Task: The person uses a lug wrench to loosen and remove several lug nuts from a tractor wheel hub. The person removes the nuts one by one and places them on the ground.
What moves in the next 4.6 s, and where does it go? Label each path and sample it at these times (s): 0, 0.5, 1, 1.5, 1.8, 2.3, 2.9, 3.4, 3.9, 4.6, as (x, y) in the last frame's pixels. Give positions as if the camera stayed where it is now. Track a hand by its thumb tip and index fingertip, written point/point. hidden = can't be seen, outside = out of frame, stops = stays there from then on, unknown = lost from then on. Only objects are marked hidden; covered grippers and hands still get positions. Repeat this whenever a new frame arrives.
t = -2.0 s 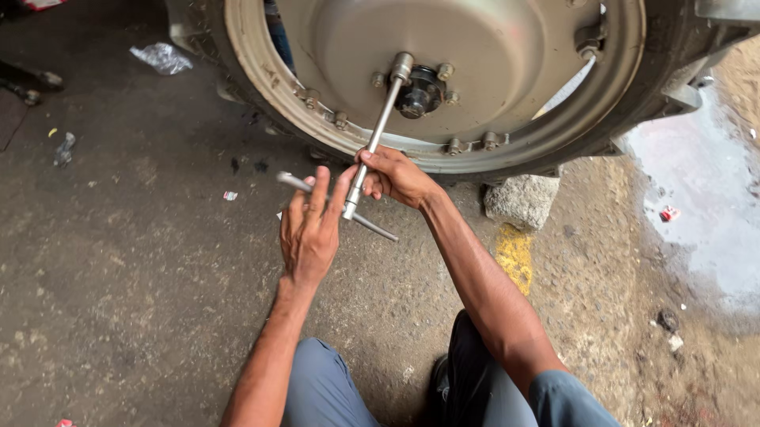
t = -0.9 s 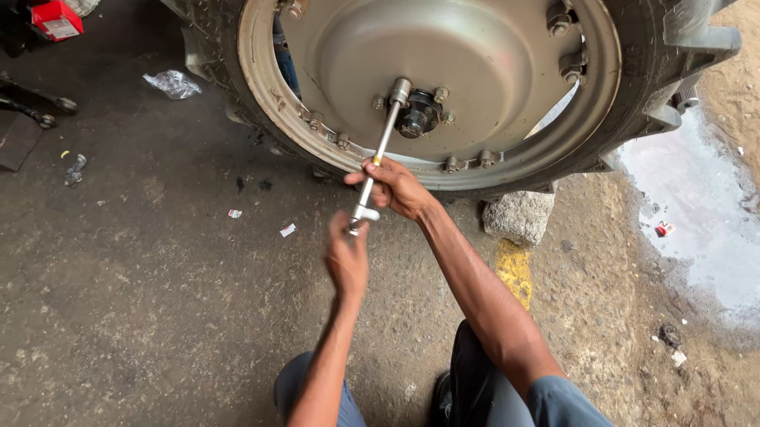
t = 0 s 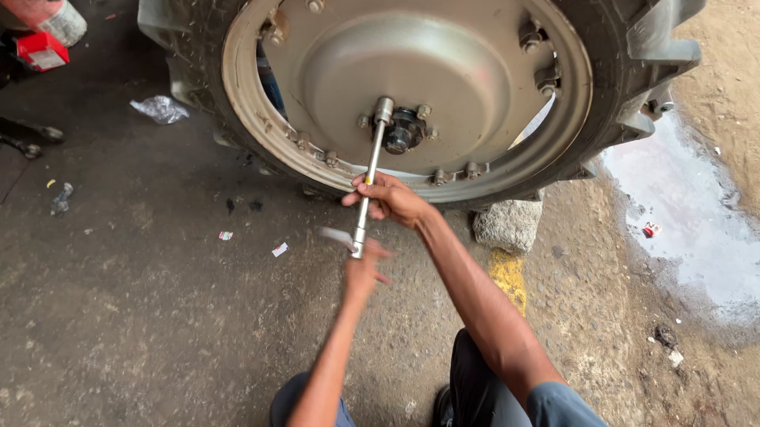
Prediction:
steel T-handle lug wrench: (369, 184) (369, 179) (373, 180) (373, 182) (368, 182) (366, 186) (362, 185) (360, 187) (335, 202) (338, 208)
left hand: (370, 238)/(376, 241) (336, 231)/(335, 203) (366, 240)/(388, 245) (335, 232)/(313, 212) (337, 226)/(317, 222) (378, 237)/(396, 247) (397, 285)/(404, 267) (316, 242)/(310, 216) (361, 276)/(357, 237) (334, 292)/(346, 276)
right hand: (362, 181)/(355, 180) (367, 170)/(365, 171) (366, 174)/(363, 173) (369, 165)/(368, 169) (370, 174)/(360, 170) (360, 179)/(355, 180) (363, 179)/(358, 183) (360, 177)/(360, 184) (335, 184)/(338, 194) (333, 191)/(331, 194)

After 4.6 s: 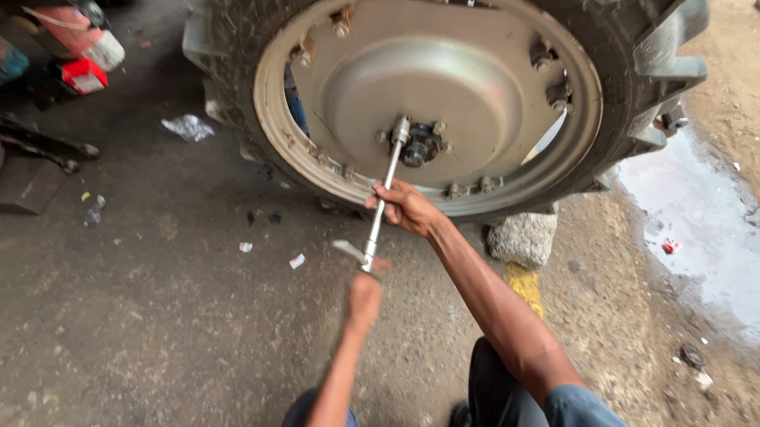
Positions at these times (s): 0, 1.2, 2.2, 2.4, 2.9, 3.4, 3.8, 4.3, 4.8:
steel T-handle lug wrench: (382, 202) (413, 213) (474, 154) (484, 152) (514, 137) (491, 125) (479, 130) (474, 133) (475, 143)
left hand: (371, 284)/(384, 269) (426, 267)/(405, 236) (473, 184)/(470, 173) (458, 176)/(479, 170) (476, 184)/(462, 172) (490, 171)/(494, 166) (458, 172)/(480, 163) (468, 179)/(460, 202) (440, 178)/(459, 178)
right hand: (380, 184)/(378, 187) (403, 194)/(405, 201) (485, 166)/(474, 163) (494, 200)/(483, 191) (526, 174)/(517, 182) (506, 117)/(494, 94) (461, 125)/(473, 124) (462, 124)/(476, 123) (473, 139)/(475, 129)

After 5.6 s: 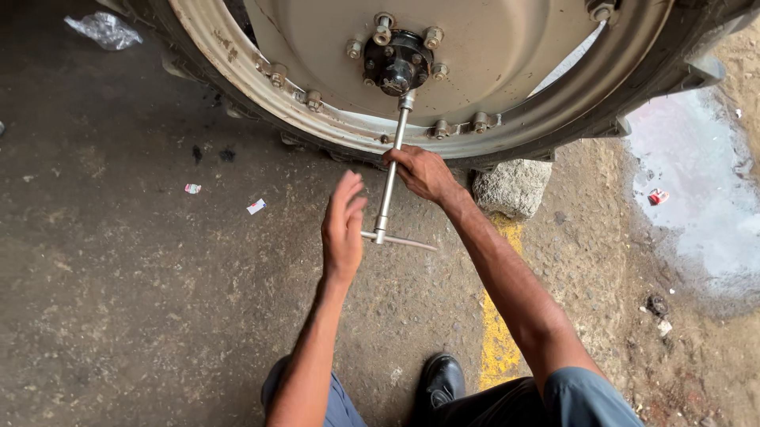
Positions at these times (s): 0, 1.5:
steel T-handle lug wrench: (391, 178) (364, 173)
left hand: (350, 211)/(351, 182) (336, 218)/(327, 194)
right hand: (392, 163)/(386, 159) (356, 173)/(359, 180)

